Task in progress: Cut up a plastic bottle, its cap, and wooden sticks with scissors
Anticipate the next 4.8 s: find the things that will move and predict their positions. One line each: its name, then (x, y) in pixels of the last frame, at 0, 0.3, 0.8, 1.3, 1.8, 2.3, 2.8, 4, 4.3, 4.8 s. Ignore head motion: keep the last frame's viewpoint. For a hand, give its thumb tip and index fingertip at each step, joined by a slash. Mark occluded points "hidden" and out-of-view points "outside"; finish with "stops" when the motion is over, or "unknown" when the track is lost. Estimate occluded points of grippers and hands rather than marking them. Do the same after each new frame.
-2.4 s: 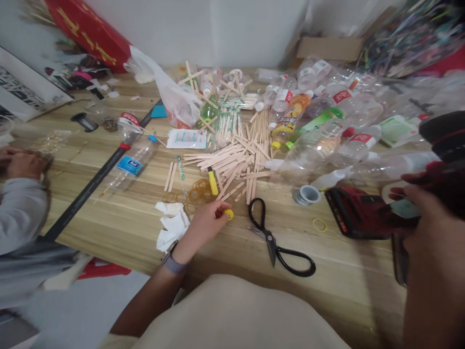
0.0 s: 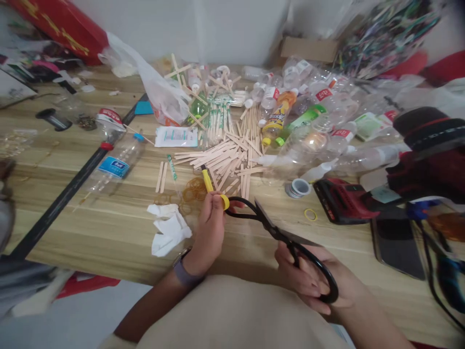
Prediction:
yellow bottle cap: (225, 203) (229, 209) (248, 219) (237, 214) (235, 215) (235, 212) (236, 214) (233, 214) (235, 216) (237, 219)
black scissors: (283, 236) (284, 228) (289, 213) (277, 247) (279, 244) (275, 249) (272, 248) (278, 241) (279, 242) (274, 242)
left hand: (216, 192)/(224, 199) (225, 198)/(231, 208) (244, 206)/(247, 219) (238, 200)/(230, 210) (231, 205)/(229, 209) (237, 216)/(235, 205) (238, 220)/(234, 208) (232, 211)/(233, 206) (235, 214)/(234, 207) (237, 217)/(235, 209)
right hand: (303, 259)/(292, 267) (280, 234)/(290, 249) (276, 211)/(269, 200) (270, 247)/(266, 228) (281, 243)/(274, 226) (280, 250)/(270, 234) (278, 246)/(270, 238) (280, 237)/(273, 230) (273, 240)/(272, 228) (273, 238)/(274, 236)

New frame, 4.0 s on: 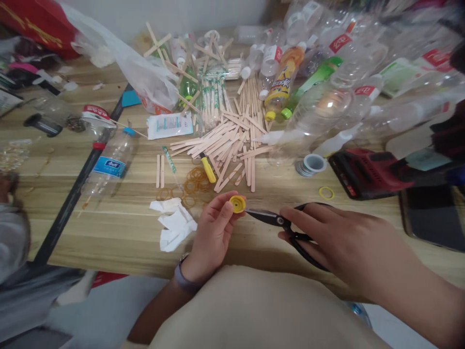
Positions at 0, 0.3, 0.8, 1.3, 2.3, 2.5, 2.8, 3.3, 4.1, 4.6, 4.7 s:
yellow bottle cap: (238, 204) (240, 206) (243, 208) (242, 211) (248, 215) (249, 216) stops
black scissors: (291, 227) (293, 228) (287, 228) (287, 226) (290, 235) (291, 235) (291, 240) (300, 239) (296, 238) stops
left hand: (235, 201)/(237, 194) (240, 205)/(239, 196) (242, 206)/(240, 198) (243, 206)/(243, 199) (252, 208)/(251, 205) (251, 208)/(252, 206) (252, 209)/(255, 209) (253, 213)/(245, 206) (259, 221)/(253, 207) stops
right hand: (295, 225)/(285, 215) (286, 229)/(284, 213) (286, 225)/(286, 221) (304, 222)/(289, 224) (282, 240)/(288, 231) (285, 236)/(291, 233) (285, 238)/(289, 235) (283, 248)/(293, 229) (282, 247)/(294, 232) (289, 237)/(299, 234) (292, 236)/(300, 235)

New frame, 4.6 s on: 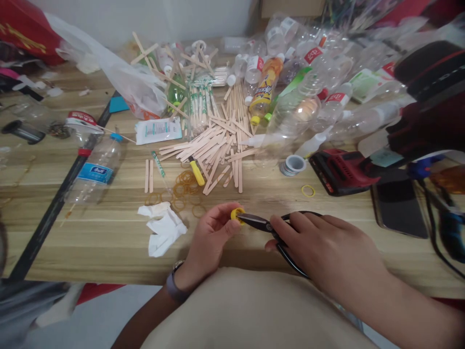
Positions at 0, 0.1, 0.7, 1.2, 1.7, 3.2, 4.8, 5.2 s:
yellow bottle cap: (237, 216) (237, 216) (236, 213) (230, 214) (231, 219) (241, 227) (247, 233) (253, 235)
black scissors: (278, 234) (279, 234) (293, 219) (291, 215) stops
smartphone: (399, 206) (399, 206) (399, 206) (402, 198) hidden (436, 199) hidden (406, 199)
left hand: (241, 218)/(237, 206) (240, 217)/(238, 205) (234, 211)/(236, 203) (236, 210)/(233, 205) (241, 213)/(234, 210) (254, 223)/(241, 218) (253, 231)/(249, 234) (261, 234)/(258, 238)
right hand: (273, 234)/(282, 231) (276, 233)/(283, 232) (287, 222)/(286, 208) (380, 198)/(394, 209) unknown

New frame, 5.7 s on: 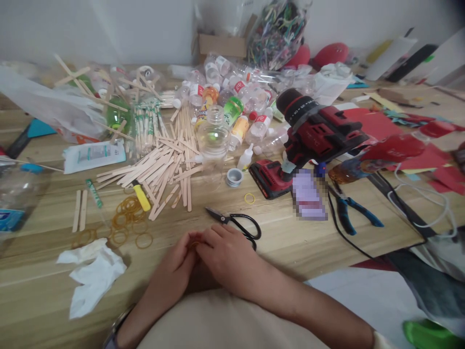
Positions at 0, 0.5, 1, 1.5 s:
left hand: (201, 249)/(205, 242) (204, 254)/(206, 235) (201, 247)/(211, 245) (193, 239)/(201, 259)

